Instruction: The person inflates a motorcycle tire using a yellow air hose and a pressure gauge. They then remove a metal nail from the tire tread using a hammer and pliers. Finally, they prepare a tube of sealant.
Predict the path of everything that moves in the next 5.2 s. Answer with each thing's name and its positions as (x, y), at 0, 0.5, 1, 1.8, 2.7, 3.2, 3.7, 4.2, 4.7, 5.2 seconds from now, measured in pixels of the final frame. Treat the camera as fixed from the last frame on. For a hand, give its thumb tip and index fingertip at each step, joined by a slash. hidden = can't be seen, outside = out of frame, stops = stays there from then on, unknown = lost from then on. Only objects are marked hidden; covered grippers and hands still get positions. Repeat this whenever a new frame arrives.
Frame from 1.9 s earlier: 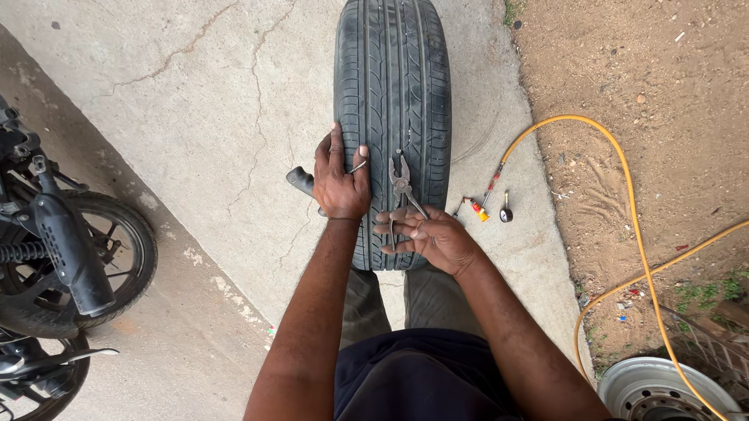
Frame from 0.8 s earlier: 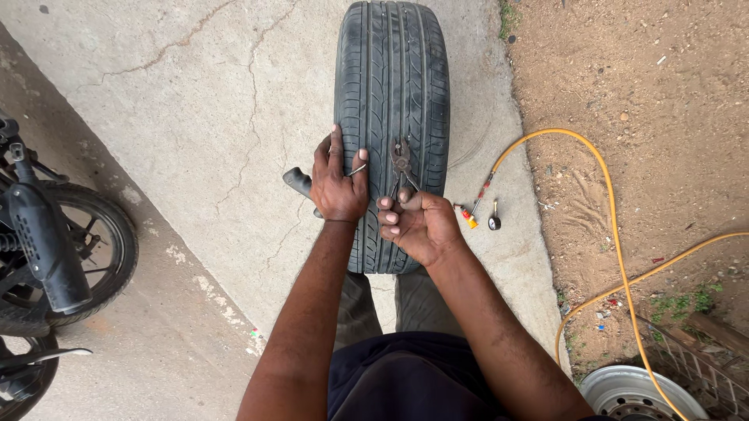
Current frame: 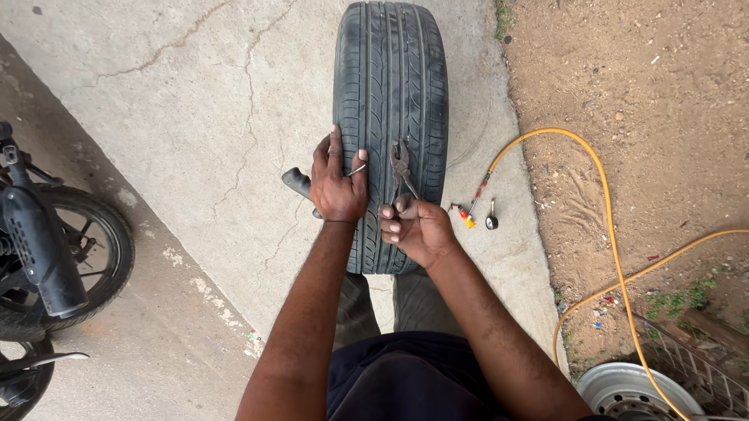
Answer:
metal pliers: (401, 174) (400, 175) (401, 172) (402, 193) (408, 188) (402, 175) (401, 172) (402, 176) (398, 160) (443, 179)
right hand: (404, 209)/(405, 211) (406, 209)/(396, 207) (406, 208)/(405, 209) (407, 231)/(398, 229) (424, 193)/(405, 215) (414, 181)/(411, 211) (412, 176)/(405, 205) (413, 186)/(405, 212) (408, 175)/(400, 207) (442, 193)/(432, 213)

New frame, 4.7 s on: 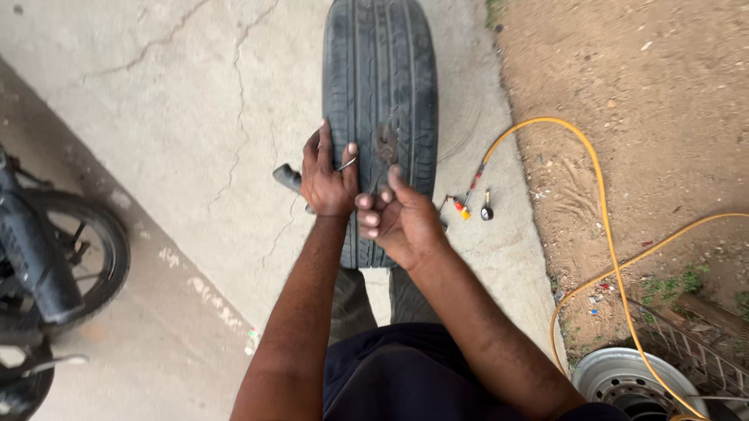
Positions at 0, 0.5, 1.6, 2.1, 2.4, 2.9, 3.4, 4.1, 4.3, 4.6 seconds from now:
car tire on steel rim: (380, 126) (380, 135) (400, 172) (394, 202) (373, 207) (401, 230) (378, 227) (378, 207) (379, 202) (378, 200)
metal pliers: (386, 157) (434, 175) (487, 228) (438, 265) (431, 241) (456, 246) (456, 246) hidden hidden hidden
black-handled tire reamer tool: (290, 179) (290, 183) (308, 211) hidden hidden hidden (386, 350) (402, 318) (406, 308) (410, 303)
left hand: (352, 145)/(324, 122) (354, 151)/(321, 126) (365, 184)/(325, 155) (344, 205)/(306, 173) (320, 210)/(293, 190) (356, 224)/(327, 207) (363, 288)/(378, 277) (360, 210)/(316, 192) (364, 202)/(318, 185) (362, 200)/(318, 184)
right hand: (397, 171)/(391, 203) (433, 188)/(424, 209) (479, 233)/(468, 234) (429, 268)/(426, 279) (421, 247)/(423, 252) (439, 284)/(444, 278) (371, 355)/(392, 322) (385, 310)/(401, 295) (389, 300)/(405, 284) (392, 295)/(408, 279)

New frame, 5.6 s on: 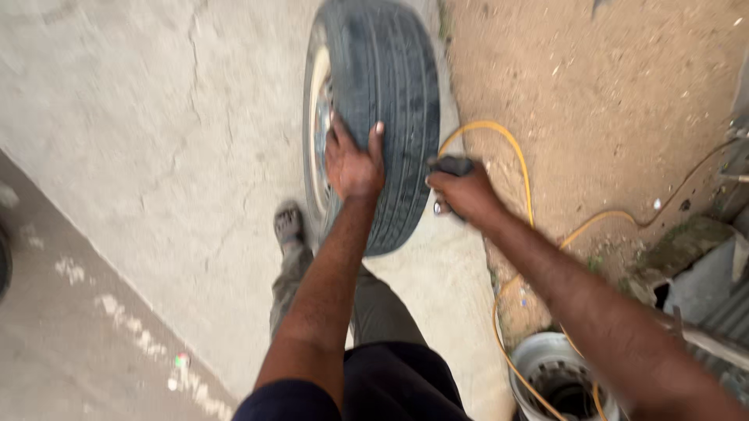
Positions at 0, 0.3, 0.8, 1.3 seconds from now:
car tire on steel rim: (374, 123) (373, 112) (371, 89) (384, 74)
black-handled tire reamer tool: (449, 171) (436, 173) (419, 142) (451, 109)
left hand: (380, 126)/(330, 114) (378, 113)/(328, 102) (371, 81)/(323, 76) (367, 51)/(319, 51)
right hand: (420, 191)/(429, 157) (437, 188)/(429, 150) (412, 157)/(413, 109) (460, 129)/(478, 65)

